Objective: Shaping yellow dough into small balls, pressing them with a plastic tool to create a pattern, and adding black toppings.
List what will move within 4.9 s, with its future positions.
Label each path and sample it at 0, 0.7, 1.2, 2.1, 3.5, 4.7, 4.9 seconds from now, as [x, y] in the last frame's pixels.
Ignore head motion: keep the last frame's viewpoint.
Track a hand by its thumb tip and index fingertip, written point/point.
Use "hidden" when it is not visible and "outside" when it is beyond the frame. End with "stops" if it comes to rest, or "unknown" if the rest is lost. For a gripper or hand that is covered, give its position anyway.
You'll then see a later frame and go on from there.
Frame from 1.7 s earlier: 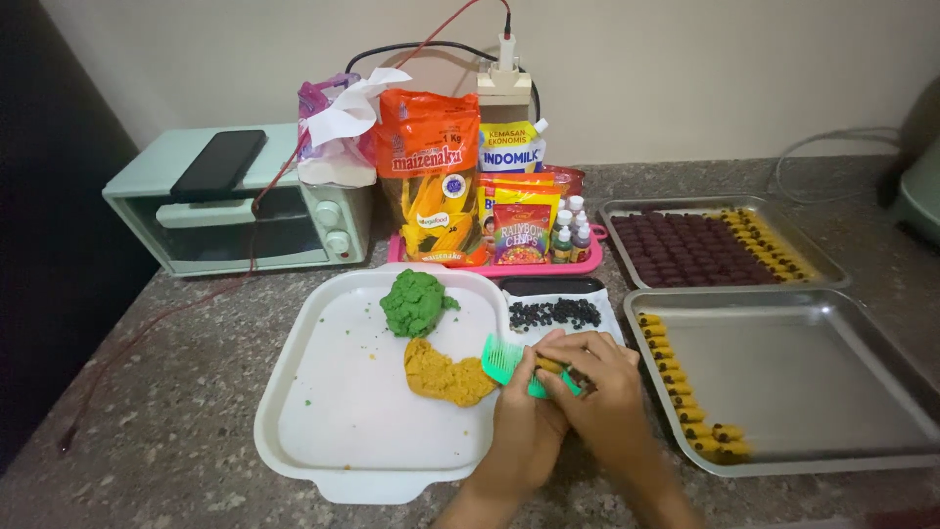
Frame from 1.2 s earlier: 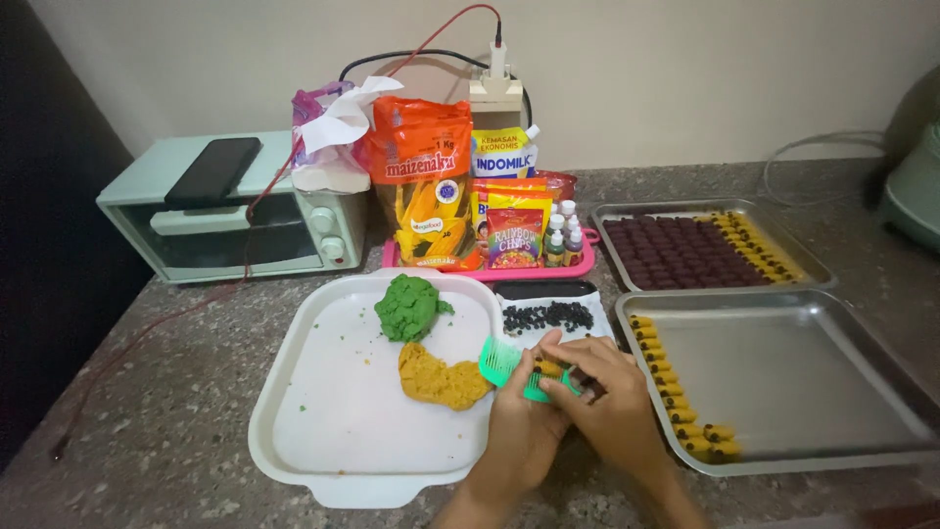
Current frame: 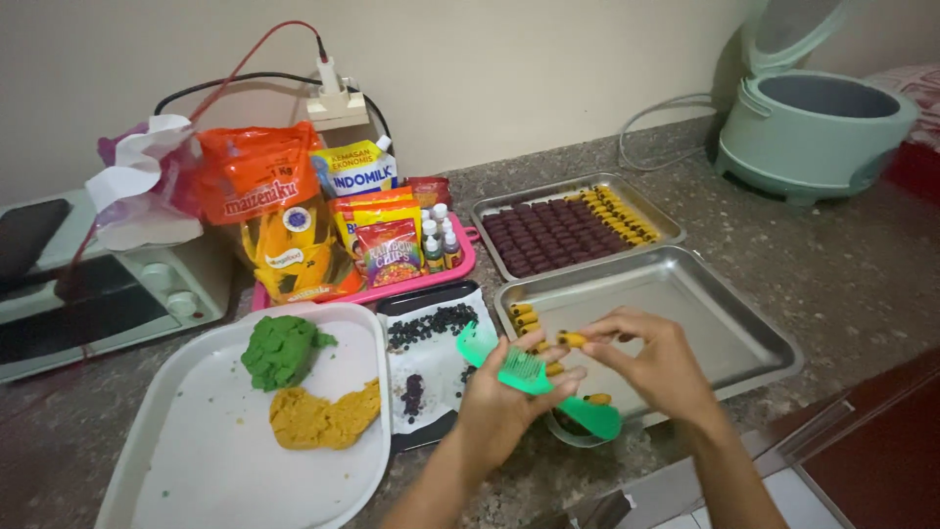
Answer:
green plastic comb: [535, 382] [530, 395] [524, 395] [240, 375] [243, 374] [248, 381] [250, 381]
ridged yellow cookie with black topping: [571, 339] [593, 381] [591, 392] stops
left hand: [506, 338]/[545, 332] [499, 344]/[540, 354] [492, 343]/[534, 351] [183, 366]/[211, 327] [186, 368]/[207, 335] [192, 376]/[208, 343] [193, 377]/[209, 343]
right hand: [580, 349]/[575, 339] [606, 379]/[594, 380] [612, 375]/[593, 379] [375, 415]/[371, 405] [341, 416]/[335, 398] [348, 373]/[350, 375] [353, 370]/[351, 374]

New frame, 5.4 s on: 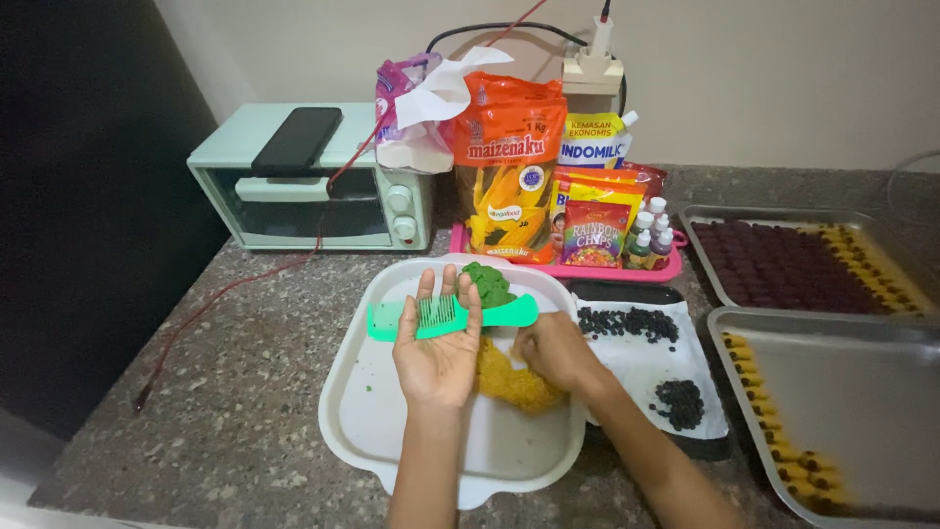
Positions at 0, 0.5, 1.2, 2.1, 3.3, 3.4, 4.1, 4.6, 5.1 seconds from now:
large lump of yellow dough: [515, 382] [515, 382] [515, 382] [515, 382] [515, 382] [515, 382] [492, 363] [521, 387] [513, 404]
right hand: [522, 346]/[522, 350] [538, 350]/[514, 353] [532, 361]/[523, 360] [535, 355]/[525, 356] [527, 351]/[527, 356] [531, 348]/[532, 354] [469, 382]/[481, 345] [490, 437]/[474, 415] [511, 373]/[508, 371]

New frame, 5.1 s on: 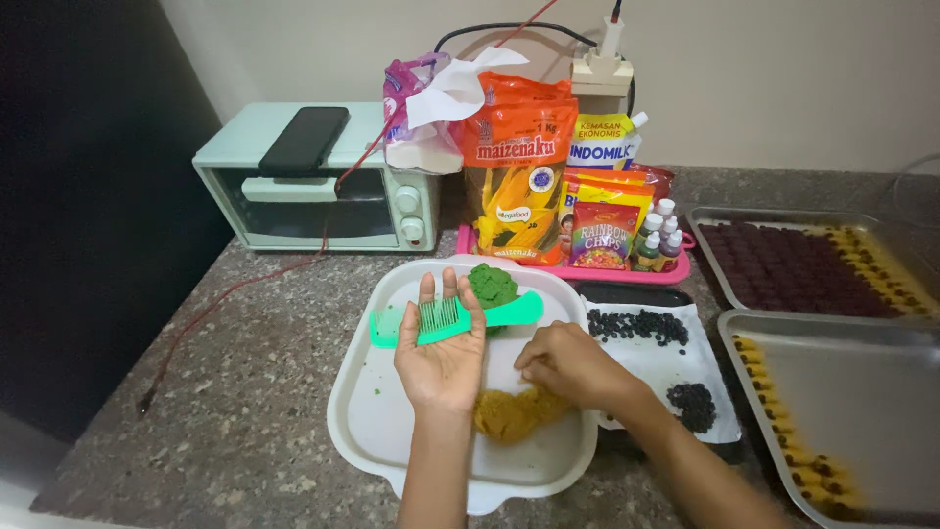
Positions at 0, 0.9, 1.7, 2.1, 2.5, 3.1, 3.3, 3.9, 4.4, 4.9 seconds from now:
green plastic comb: [457, 319] [459, 323] [451, 325] [452, 327] [453, 324] [449, 326] [450, 324] [451, 325] [449, 328] [489, 337]
small piece of yellow dough: hidden hidden [539, 356] [543, 347] [546, 337] [531, 345] [549, 346] [550, 342] [554, 341] hidden
left hand: [413, 306]/[429, 280] [418, 308]/[434, 283] [410, 310]/[427, 286] [412, 311]/[428, 286] [410, 311]/[427, 286] [407, 311]/[423, 286] [410, 310]/[426, 285] [408, 312]/[424, 287] [412, 312]/[428, 286] [466, 312]/[481, 287]
right hand: [523, 376]/[520, 373] [529, 377]/[535, 381] [539, 345]/[535, 344] [542, 360]/[537, 363] [548, 340]/[539, 337] [538, 340]/[533, 347] [558, 352]/[547, 352] [553, 344]/[547, 344] [555, 339]/[543, 336] [512, 359]/[504, 350]

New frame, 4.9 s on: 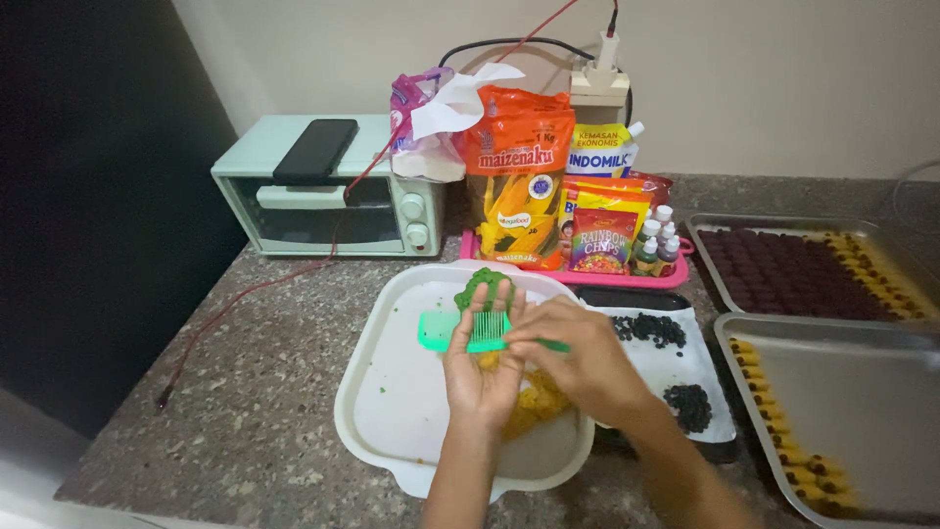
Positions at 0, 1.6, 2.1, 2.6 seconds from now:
green plastic comb: [491, 335] [506, 335] [553, 352] [516, 339]
left hand: [469, 311]/[482, 287] [488, 311]/[502, 295] [507, 313]/[555, 280] [460, 318]/[514, 275]
right hand: [511, 353]/[503, 345] [516, 359]/[510, 376] [502, 321]/[520, 271] [507, 312]/[498, 252]

